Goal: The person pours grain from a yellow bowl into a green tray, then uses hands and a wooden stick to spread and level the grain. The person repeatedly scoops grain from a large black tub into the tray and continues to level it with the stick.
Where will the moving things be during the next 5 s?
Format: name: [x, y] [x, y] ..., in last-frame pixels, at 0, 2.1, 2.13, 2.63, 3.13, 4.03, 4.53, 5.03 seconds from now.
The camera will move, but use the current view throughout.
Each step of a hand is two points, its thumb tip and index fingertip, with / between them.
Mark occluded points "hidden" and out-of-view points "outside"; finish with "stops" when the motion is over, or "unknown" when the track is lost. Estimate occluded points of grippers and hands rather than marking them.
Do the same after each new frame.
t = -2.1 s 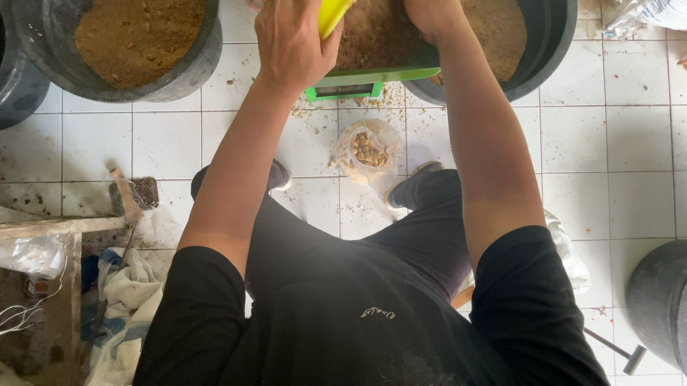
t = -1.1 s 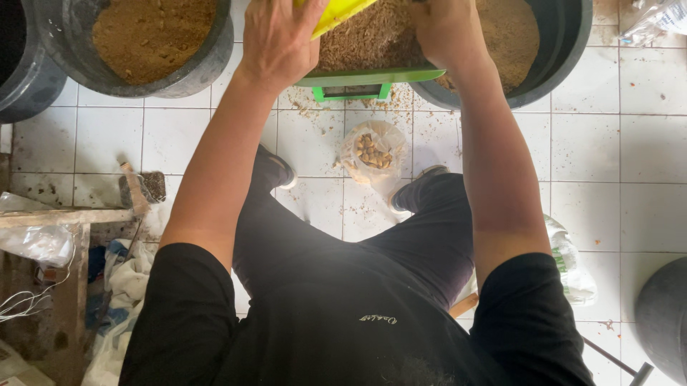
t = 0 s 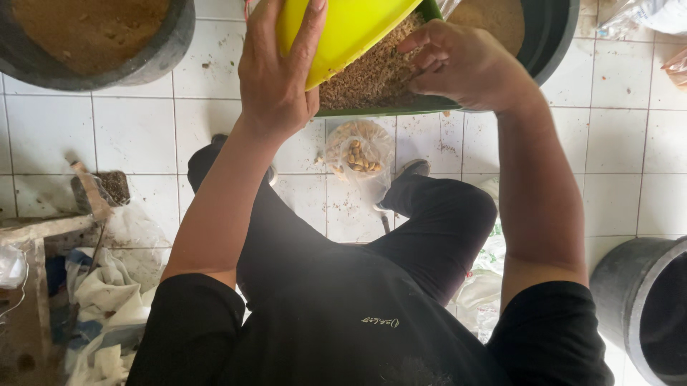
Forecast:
yellow plastic bowl: [341, 27] [344, 44] [344, 44] [352, 43] [538, 85] [386, 110] [370, 91] [379, 117]
left hand: [311, 56]/[315, 9] [293, 29]/outside [291, 28]/outside [280, 25]/outside [425, 92]/[430, 46] [335, 125]/[344, 114] [337, 111]/[337, 70] [363, 125]/[361, 101]

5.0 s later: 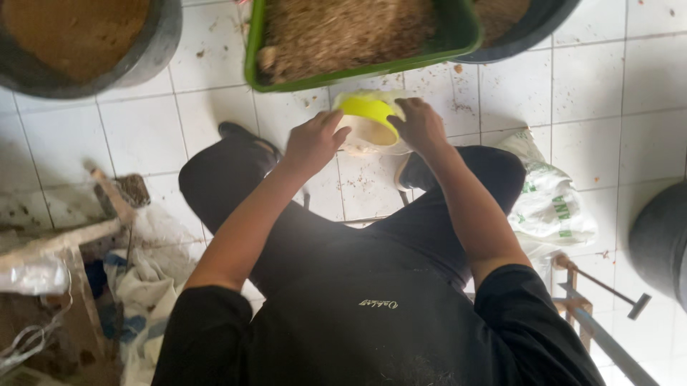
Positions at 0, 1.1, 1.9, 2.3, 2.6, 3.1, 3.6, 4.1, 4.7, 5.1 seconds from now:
yellow plastic bowl: [366, 119] [368, 139] stops
small pale clump of grain: hidden hidden [295, 73] [292, 60] [292, 53] hidden hidden hidden hidden hidden
left hand: [349, 131]/[342, 107] [271, 133]/[272, 107] [304, 83]/[289, 62] [295, 68]/[296, 48] [300, 65]/[288, 50] [338, 73]/[322, 59] [332, 52]/[320, 48] [316, 45]/[309, 33] [245, 75]/[235, 62] [102, 192]/[76, 163]
right hand: [392, 119]/[401, 99] [458, 76]/[462, 72] [449, 73]/[456, 65] [444, 73]/[452, 64] stops

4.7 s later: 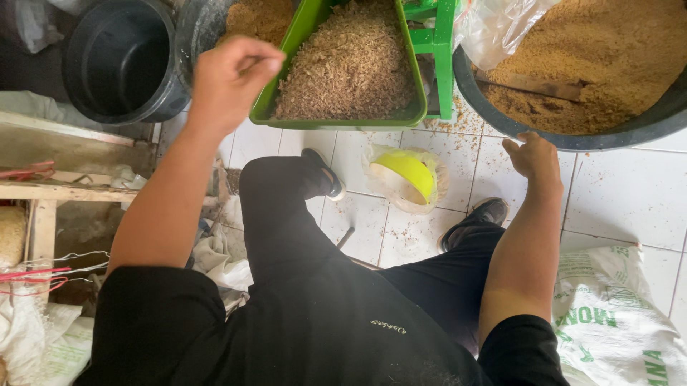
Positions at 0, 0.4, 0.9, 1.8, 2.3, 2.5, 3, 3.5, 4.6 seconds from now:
left hand: [273, 67]/[271, 58] [188, 126]/[184, 104] [319, 61]/[316, 61] [375, 59]/[370, 63] [332, 61]/[340, 48] [331, 63]/[335, 42] [335, 63]/[338, 40] [335, 63]/[328, 33] [348, 63]/[342, 50]
right hand: [505, 142]/[523, 135] [504, 138]/[522, 133] [509, 136]/[526, 129] [515, 129]/[534, 122] [413, 67]/[415, 59] [355, 56]/[357, 37] [351, 40]/[360, 34] [361, 36]/[374, 33] [337, 55]/[355, 48]

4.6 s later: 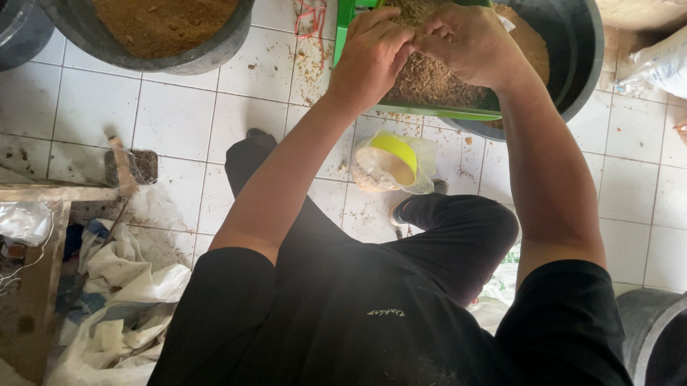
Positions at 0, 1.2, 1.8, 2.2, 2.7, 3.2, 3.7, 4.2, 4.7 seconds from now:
left hand: [409, 51]/[410, 37] [394, 53]/[395, 50] [395, 51]/[395, 43] [389, 54]/[398, 47] [390, 52]/[398, 51] [394, 53]/[394, 51] [394, 53]/[394, 50] [394, 53]/[392, 50] [411, 58]/[410, 38]
right hand: [415, 43]/[426, 39] [442, 56]/[439, 34] [433, 74]/[432, 49] [450, 43]/[450, 43] [473, 72]/[464, 67] [464, 74]/[460, 61] [481, 73]/[466, 68] [460, 34]/[461, 37] [448, 44]/[446, 47]

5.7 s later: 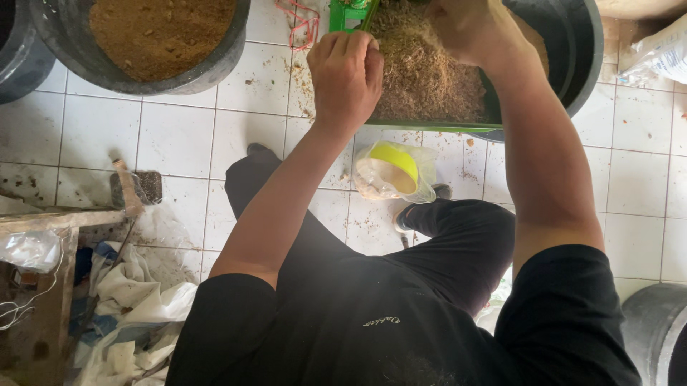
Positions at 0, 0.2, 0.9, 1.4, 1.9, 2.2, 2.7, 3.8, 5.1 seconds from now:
left hand: [372, 51]/[372, 47] [352, 42]/[354, 46] [205, 264]/[172, 265] [197, 160]/[193, 153] [341, 60]/[345, 41] [356, 93]/[352, 83] [340, 89]/[343, 88] [380, 76]/[374, 70] [379, 82]/[377, 63]
right hand: [436, 19]/[435, 23] [438, 14]/[433, 15] [415, 33]/[410, 27] [390, 77]/[392, 54] [397, 51]/[399, 33] [424, 66]/[421, 40] [453, 49]/[447, 45] [452, 79]/[453, 63] [447, 25]/[426, 18]

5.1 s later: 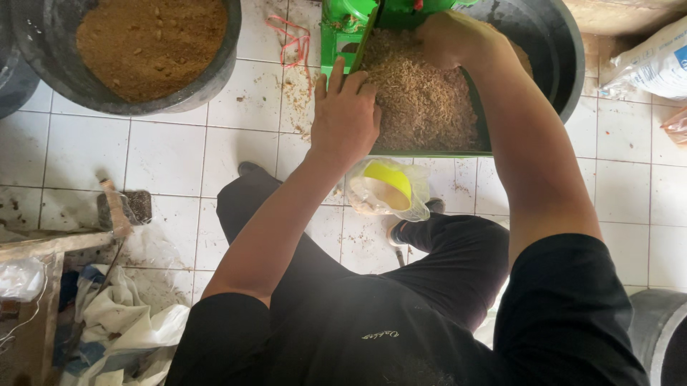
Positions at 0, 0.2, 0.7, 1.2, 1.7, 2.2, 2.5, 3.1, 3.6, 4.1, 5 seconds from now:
left hand: [373, 108]/[371, 90] [374, 108]/[372, 90] [381, 94]/[378, 67] [394, 89]/[387, 79] [290, 112]/[285, 108] [172, 276]/[169, 282] [225, 317]/[221, 331] [199, 297]/[193, 300] [188, 143]/[184, 135] [350, 72]/[345, 53] [368, 83]/[369, 72]
right hand: [436, 49]/[416, 43] [414, 44]/[401, 37] [419, 52]/[417, 25] [403, 75]/[400, 53] [401, 52]/[393, 42] [395, 66]/[402, 58] [414, 100]/[400, 96] [436, 123]/[428, 80] [430, 134]/[423, 108] [414, 77]/[402, 67] [409, 90]/[400, 73]

